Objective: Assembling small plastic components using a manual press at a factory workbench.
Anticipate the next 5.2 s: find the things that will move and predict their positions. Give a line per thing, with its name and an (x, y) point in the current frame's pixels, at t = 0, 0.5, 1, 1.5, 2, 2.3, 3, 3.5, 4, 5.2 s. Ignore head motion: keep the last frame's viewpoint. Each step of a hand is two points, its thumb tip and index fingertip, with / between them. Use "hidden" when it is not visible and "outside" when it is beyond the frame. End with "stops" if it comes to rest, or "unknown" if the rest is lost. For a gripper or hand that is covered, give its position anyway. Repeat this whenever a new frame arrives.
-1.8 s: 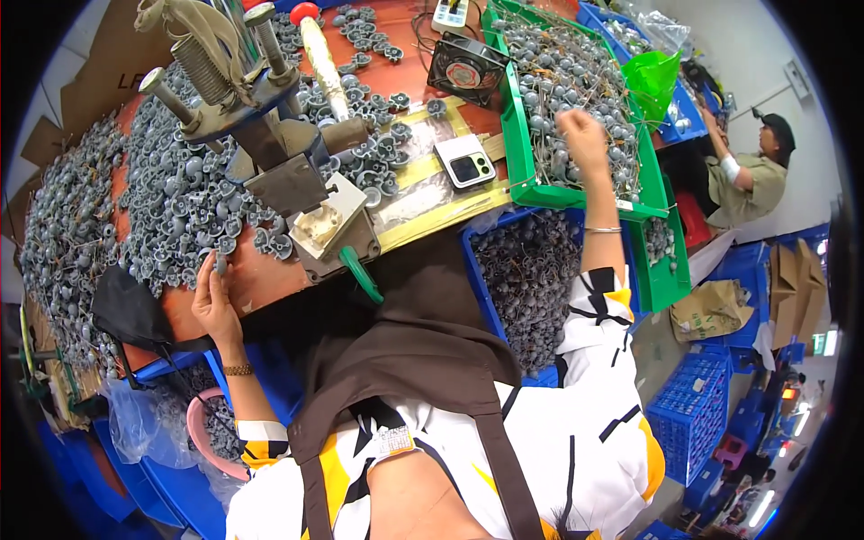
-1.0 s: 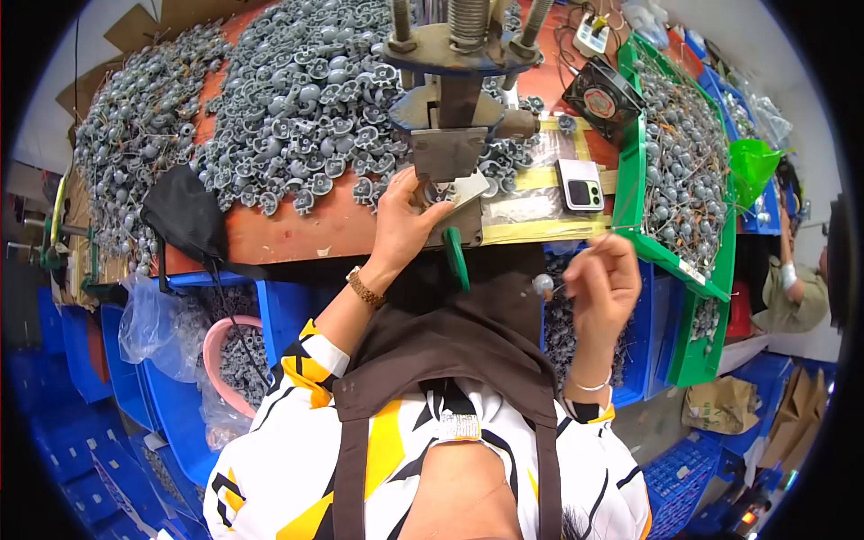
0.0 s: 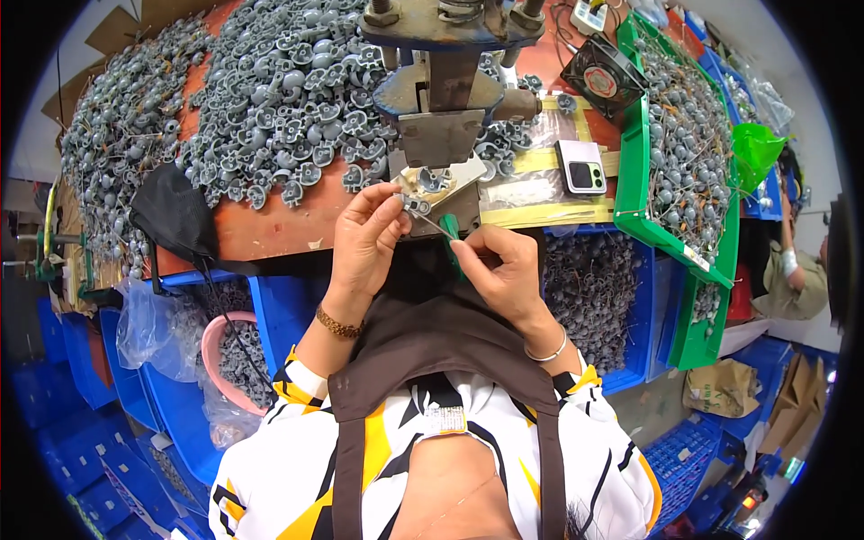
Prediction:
press lever with red knob: (508, 72) (508, 72) (508, 72) (508, 72) (508, 72) (508, 72) (509, 45) (542, 248) hidden (506, 65)
wire stem with gray ball: (452, 238) (452, 238) (470, 245) (447, 207) (449, 198) (444, 206) (463, 225) (462, 222) (458, 201) hidden
gray plastic half shell: (413, 205) (418, 209) (461, 234) (426, 204) (425, 191) (424, 180) (436, 178) (436, 183) (428, 181) hidden
left hand: (394, 199)/(397, 185) (406, 211)/(411, 192) (417, 236)/(424, 218) (425, 215)/(420, 199) (416, 200)/(412, 191) (410, 192)/(403, 182) (419, 194)/(421, 179) (420, 195)/(419, 178) (295, 179)/(282, 166) (402, 195)/(396, 173)
right hand: (460, 244)/(473, 256) (460, 244)/(473, 256) (480, 219)/(475, 221) (441, 207)/(448, 197) (442, 205)/(440, 186) (449, 205)/(446, 181) (521, 42)/(507, 36) (485, 302)/(529, 280) (457, 201)/(466, 196) (722, 125)/(719, 130)

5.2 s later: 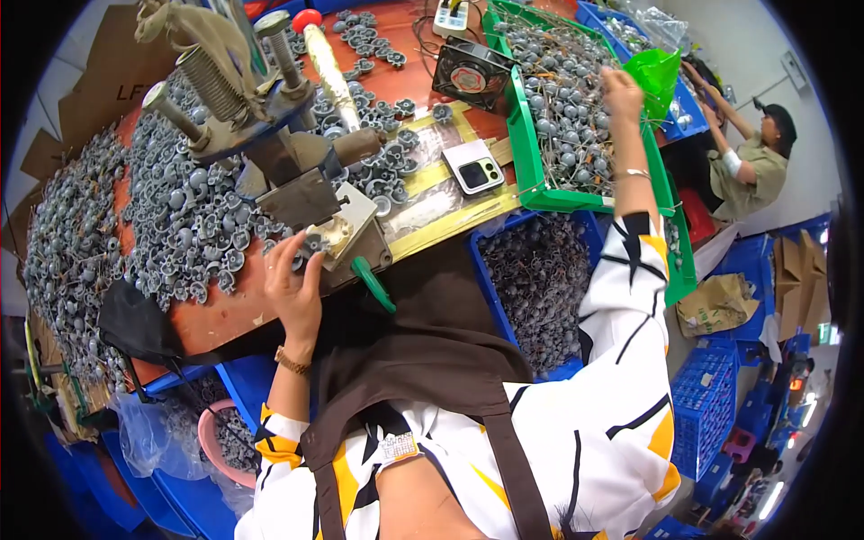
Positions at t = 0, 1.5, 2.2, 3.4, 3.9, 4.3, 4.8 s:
press lever with red knob: (328, 70) (328, 70) (328, 70) (328, 70) (381, 51) (488, 112) hidden
wire stem with gray ball: (602, 84) (364, 269) (379, 284) (358, 246) stops
gray plastic half shell: (311, 244) (332, 231) stops
gray plastic half shell: hidden (328, 254) (365, 278) (332, 234) stops
left hand: (314, 253)/(302, 235) (317, 268)/(312, 247) (356, 288)/(357, 264) (327, 246)/(323, 229) (327, 246)/(321, 234) (316, 254)/(311, 239) (309, 266)/(316, 240)
right hand: (604, 68)/(603, 75) (375, 270)/(390, 277) (369, 258)/(363, 266) (365, 227)/(375, 225) (355, 87)/(363, 64) (424, 166)/(443, 134) (357, 254)/(366, 248)

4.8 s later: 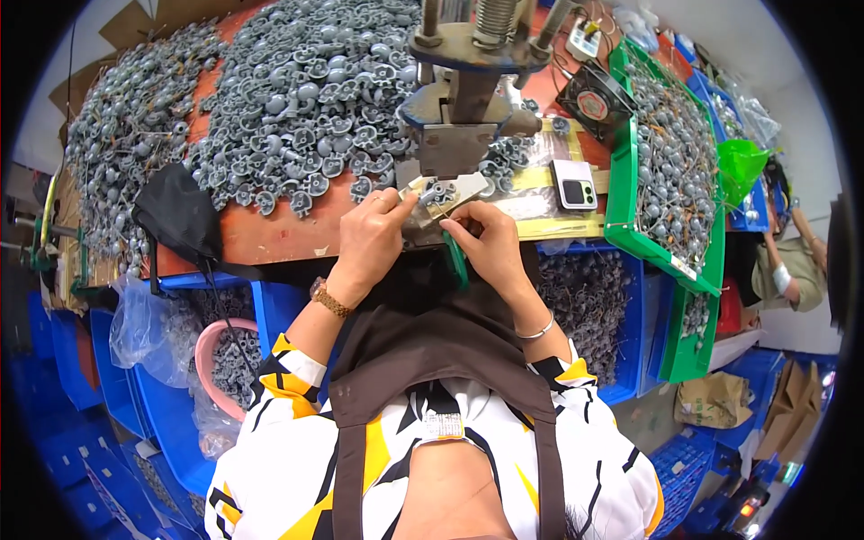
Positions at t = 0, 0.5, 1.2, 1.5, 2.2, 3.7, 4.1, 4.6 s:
wire stem with gray ball: (448, 220) (533, 246) hidden hidden hidden hidden hidden hidden
wire stem with gray ball: hidden hidden hidden hidden (706, 182) (426, 291) (421, 283) (412, 278)
gray plastic half shell: (436, 196) (522, 224) hidden hidden hidden hidden hidden hidden
gray plastic half shell: (433, 193) (520, 221) hidden hidden hidden hidden hidden hidden
gray plastic half shell: hidden hidden hidden (379, 188) (427, 188) hidden (436, 195) (436, 195)
left hand: (400, 216)/(417, 194) (323, 170)/(319, 148) (301, 150)/(297, 133) (365, 191)/(358, 167) (426, 205)/(413, 186) (356, 200)/(328, 171) (360, 198)/(337, 173) (354, 193)/(323, 168)
right hand: (449, 223)/(459, 220) (542, 243)/(546, 249) (670, 187)/(668, 187) (644, 142)/(646, 157) (724, 184)/(715, 170) (408, 271)/(418, 270) (407, 245)/(419, 245) (401, 245)/(418, 249)

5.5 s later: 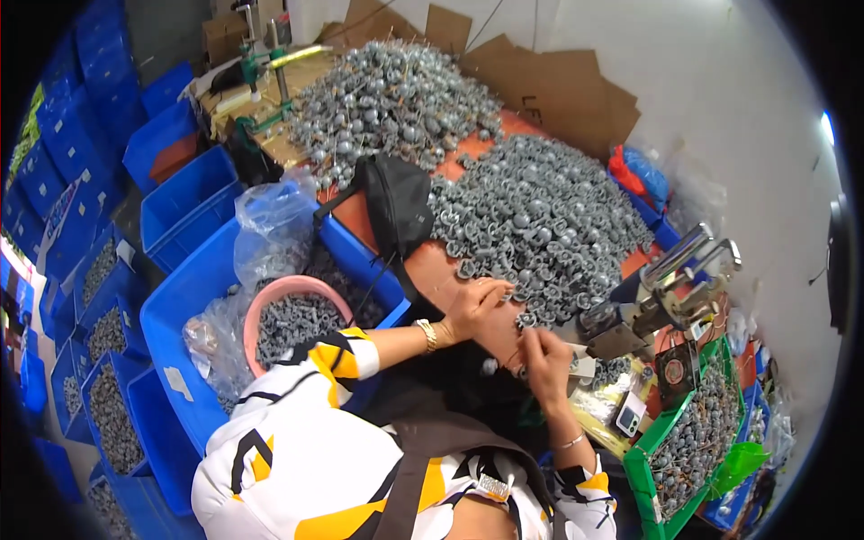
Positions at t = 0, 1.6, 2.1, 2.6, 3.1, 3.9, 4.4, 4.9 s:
black power cable: outside outside outside outside outside (426, 18) (444, 47) (408, 39)
left hand: (507, 302)/(514, 286) (353, 202)/(349, 210) (350, 212)/(345, 220) (347, 223)/(341, 229) (351, 221)/(345, 229) (347, 231)/(340, 235) (355, 215)/(350, 219) (356, 214)/(350, 218)
right hand: (529, 332)/(523, 345) (475, 5)/(478, 15) outside outside outside outside (522, 1)/(514, 2) (434, 16)/(426, 2)

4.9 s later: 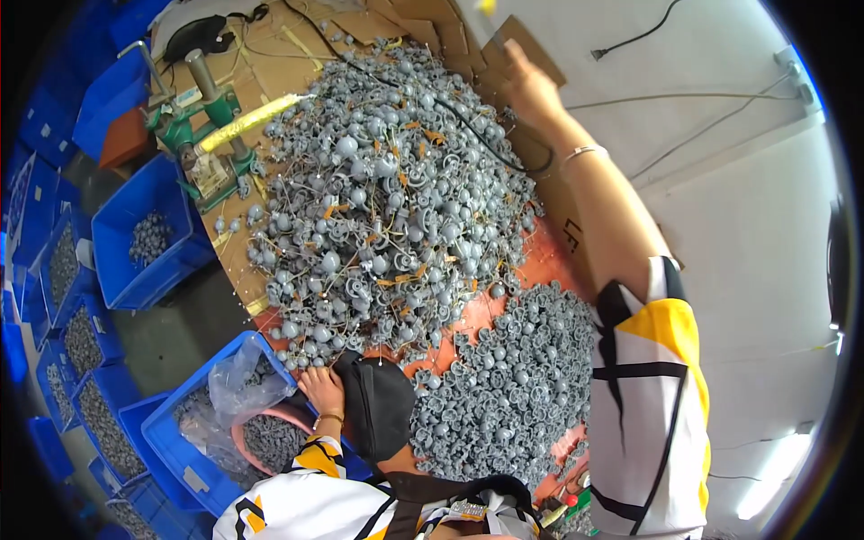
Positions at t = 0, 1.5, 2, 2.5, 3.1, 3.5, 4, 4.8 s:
wire stem with gray ball: hidden hidden hidden hidden outside outside outside (460, 539)
gray plastic half shell: hidden hidden hidden hidden hidden hidden (485, 434) (463, 526)
left hand: (332, 369)/(327, 372) (316, 370)/(319, 353) (467, 526)/(466, 522) (454, 533)/(452, 530) (521, 469)/(531, 466) (480, 469)/(486, 459) (486, 438)/(489, 431) (457, 528)/(466, 522)
right hand: (516, 86)/(513, 47) outside outside outside outside outside outside outside

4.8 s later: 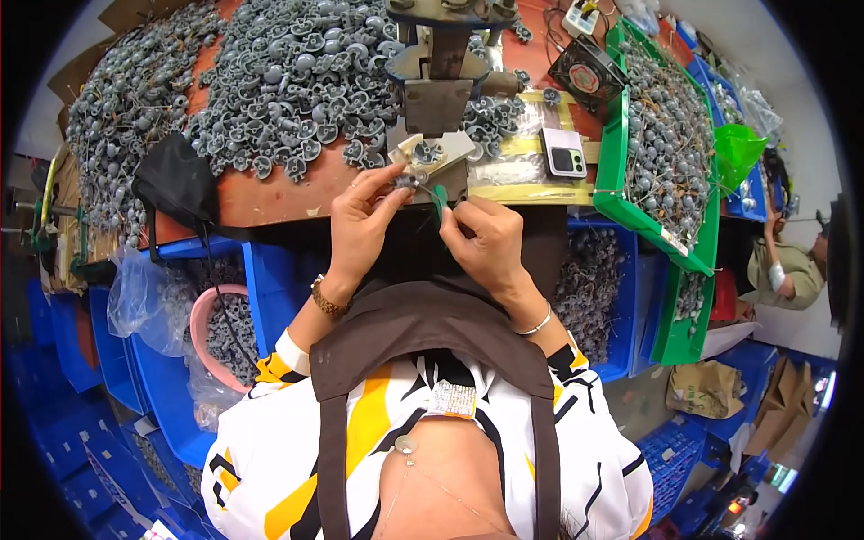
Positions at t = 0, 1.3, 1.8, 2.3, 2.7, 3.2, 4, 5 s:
press lever with red knob: hidden hidden hidden (471, 23) (532, 181) (519, 32) (468, 19) (468, 19)
wire stem with gray ball: (443, 204) (437, 175) (428, 176) (434, 175) (430, 177) (438, 180) (429, 172) hidden
gray plastic half shell: (412, 178) (421, 177) (425, 160) (425, 153) (426, 154) (426, 154) (423, 153) hidden
left hand: (406, 191)/(404, 164) (421, 190)/(419, 170) (414, 167)/(417, 150) (408, 166)/(414, 153) (408, 167)/(414, 155) (413, 168)/(415, 154) (408, 166)/(410, 150) (353, 140)/(355, 129)
right hand: (450, 209)/(463, 224) (429, 177)/(437, 163) (434, 174)/(440, 175) (497, 2)/outside (507, 174)/(549, 146) (553, 90)/(557, 86) (434, 178)/(441, 181) (659, 140)/(660, 138)

